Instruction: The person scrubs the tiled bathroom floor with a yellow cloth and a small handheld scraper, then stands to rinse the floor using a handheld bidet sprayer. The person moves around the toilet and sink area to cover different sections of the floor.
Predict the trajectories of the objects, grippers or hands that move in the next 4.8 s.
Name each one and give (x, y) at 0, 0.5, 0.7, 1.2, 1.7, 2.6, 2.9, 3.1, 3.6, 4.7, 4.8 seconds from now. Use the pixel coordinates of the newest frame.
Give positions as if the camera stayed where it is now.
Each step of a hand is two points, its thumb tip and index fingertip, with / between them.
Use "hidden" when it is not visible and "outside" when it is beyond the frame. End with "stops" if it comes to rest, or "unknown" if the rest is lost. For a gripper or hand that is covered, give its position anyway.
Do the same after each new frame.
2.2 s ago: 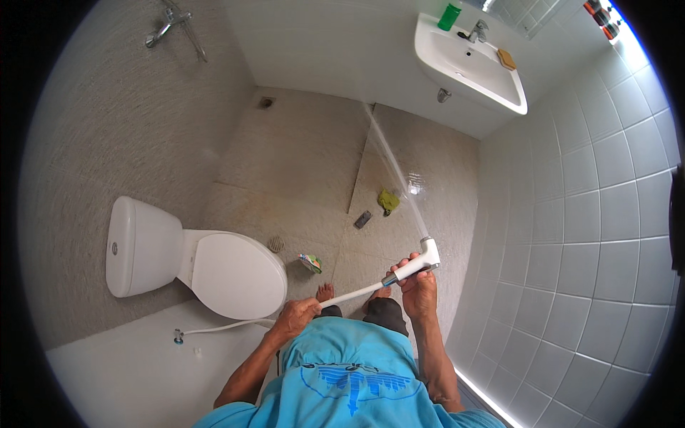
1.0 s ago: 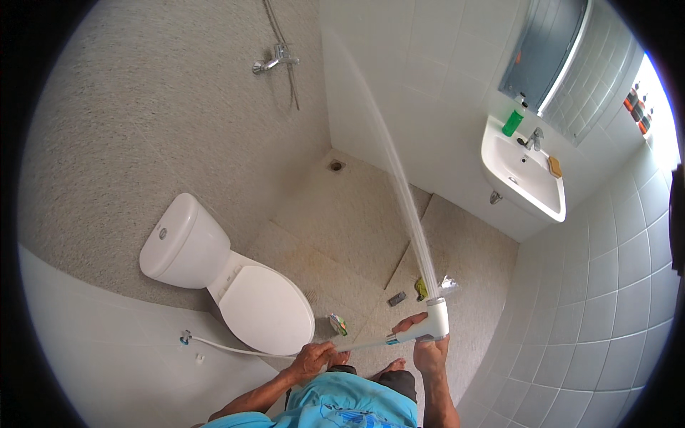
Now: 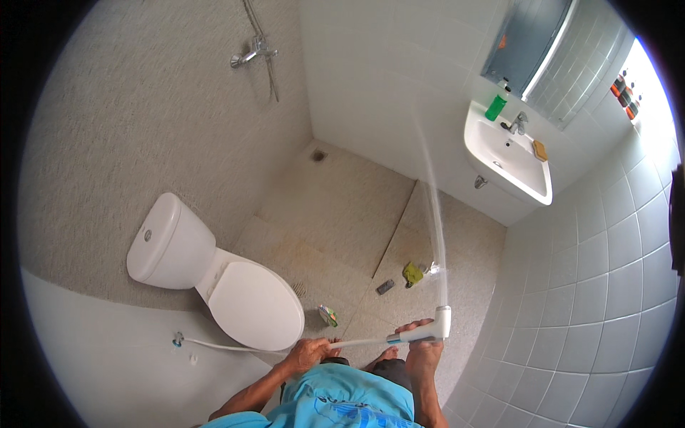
white handheld bidet sprayer with hose: (430, 331) (427, 327) (424, 326) (405, 360) (400, 357) (404, 349) (401, 349) (409, 322) (405, 311) (387, 284) (386, 281)
left hand: (333, 347)/(328, 352) (328, 345)/(325, 349) (326, 345)/(323, 348) (324, 344)/(326, 346) (325, 340)/(324, 346) (320, 343)/(319, 350) (320, 343)/(318, 350) (315, 341)/(313, 350) (315, 348)/(312, 355) (318, 346)/(315, 352) (322, 349)/(318, 353)
right hand: (426, 342)/(420, 324) (424, 338)/(420, 324) (422, 335)/(418, 322) (389, 359)/(388, 344) (382, 357)/(384, 342) (397, 359)/(392, 341) (392, 357)/(392, 342) (403, 334)/(402, 321) (412, 316)/(402, 306) (397, 288)/(382, 282) (394, 286)/(378, 280)

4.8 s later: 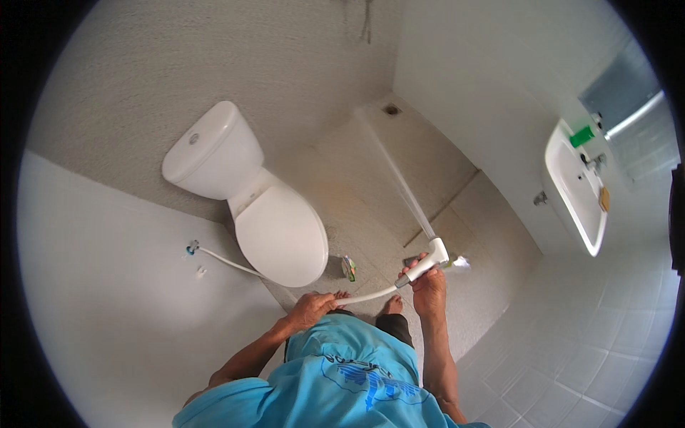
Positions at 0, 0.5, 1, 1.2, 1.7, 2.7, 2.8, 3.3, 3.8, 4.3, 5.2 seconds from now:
white handheld bidet sprayer with hose: (428, 261) (423, 243) (428, 234) (439, 230) (450, 187) (297, 154) (259, 175) (209, 199) (182, 221) (124, 183) (169, 225)
left hand: (338, 304)/(333, 306) (344, 307)/(340, 306) (351, 301)/(348, 296) (347, 290)/(345, 282) (303, 318)/(299, 310) (301, 341)/(302, 342) (301, 344)/(303, 346) (299, 343)/(301, 347) (294, 339)/(293, 340) (303, 346)/(303, 348) (313, 350)/(314, 352)
right hand: (435, 271)/(421, 257) (440, 267)/(410, 246) (450, 267)/(417, 241) (464, 270)/(424, 242) (460, 196)/(439, 181) (311, 172)/(287, 168) (278, 185)/(258, 181) (226, 214)/(214, 212) (198, 246)/(189, 237) (138, 222)/(133, 195) (196, 262)/(169, 231)

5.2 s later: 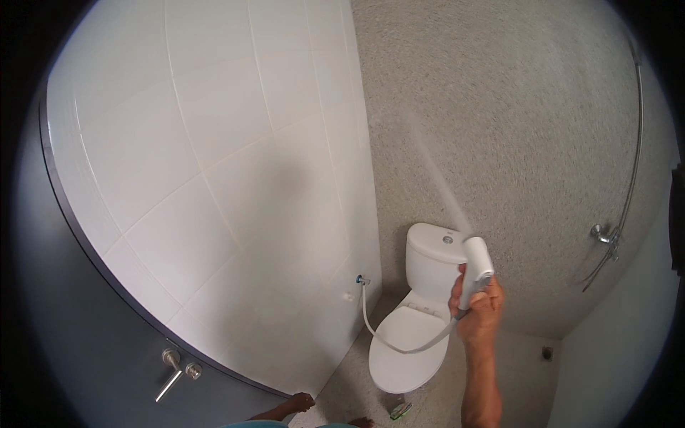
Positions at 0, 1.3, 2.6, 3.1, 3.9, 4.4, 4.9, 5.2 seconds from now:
white handheld bidet sprayer with hose: (475, 267) (460, 294) (413, 298) (377, 370) (351, 405) (348, 413) outside outside
left hand: (316, 402)/(312, 404) (323, 421)/(320, 423) (312, 408)/(310, 410) (344, 361)/(345, 363) (309, 395)/(308, 397) (303, 414)/(305, 415) (308, 404)/(310, 405) (311, 399)/(312, 399)
right hand: (473, 289)/(463, 267) (465, 297)/(453, 298) (419, 301)/(407, 307) (388, 374)/(382, 376) (356, 414)/(357, 406) (356, 420)/(357, 417) outside outside

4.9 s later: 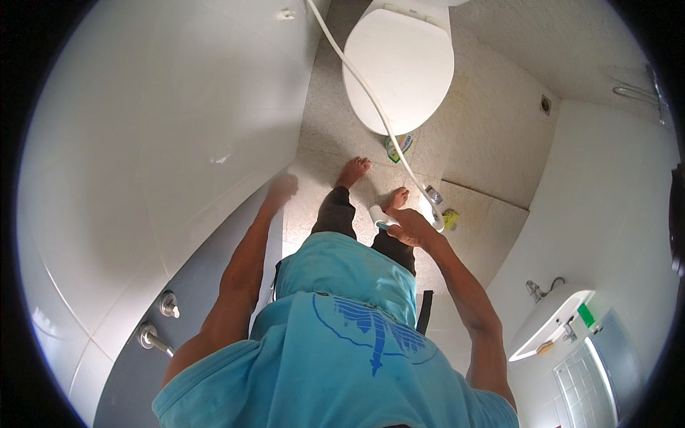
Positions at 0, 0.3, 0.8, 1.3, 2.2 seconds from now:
white handheld bidet sprayer with hose: (382, 219) (378, 212) (368, 214) (365, 205) (476, 237)
left hand: (295, 183)/(297, 180) (295, 176)/(297, 173) (289, 180)/(290, 177) (308, 178)/(309, 176) (331, 165)/(329, 162)
right hand: (389, 229)/(389, 216) (383, 224)/(384, 211) (372, 226)/(377, 217) (370, 213)/(373, 209) (480, 248)/(470, 228)

